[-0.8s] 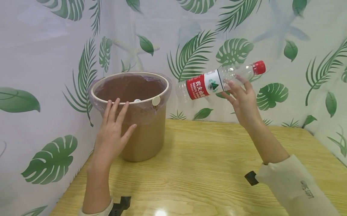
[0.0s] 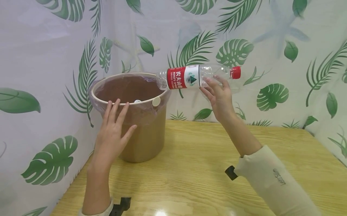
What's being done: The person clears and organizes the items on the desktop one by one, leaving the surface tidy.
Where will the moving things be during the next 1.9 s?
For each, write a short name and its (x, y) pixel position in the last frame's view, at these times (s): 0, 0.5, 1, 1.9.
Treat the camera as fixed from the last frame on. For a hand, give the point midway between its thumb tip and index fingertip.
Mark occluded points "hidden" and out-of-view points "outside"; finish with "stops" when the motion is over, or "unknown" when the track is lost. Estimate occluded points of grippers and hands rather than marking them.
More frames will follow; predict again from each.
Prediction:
clear plastic water bottle with red cap and label: (197, 76) (185, 75) (177, 78) hidden
right hand: (213, 79) (202, 79) (195, 81) unknown

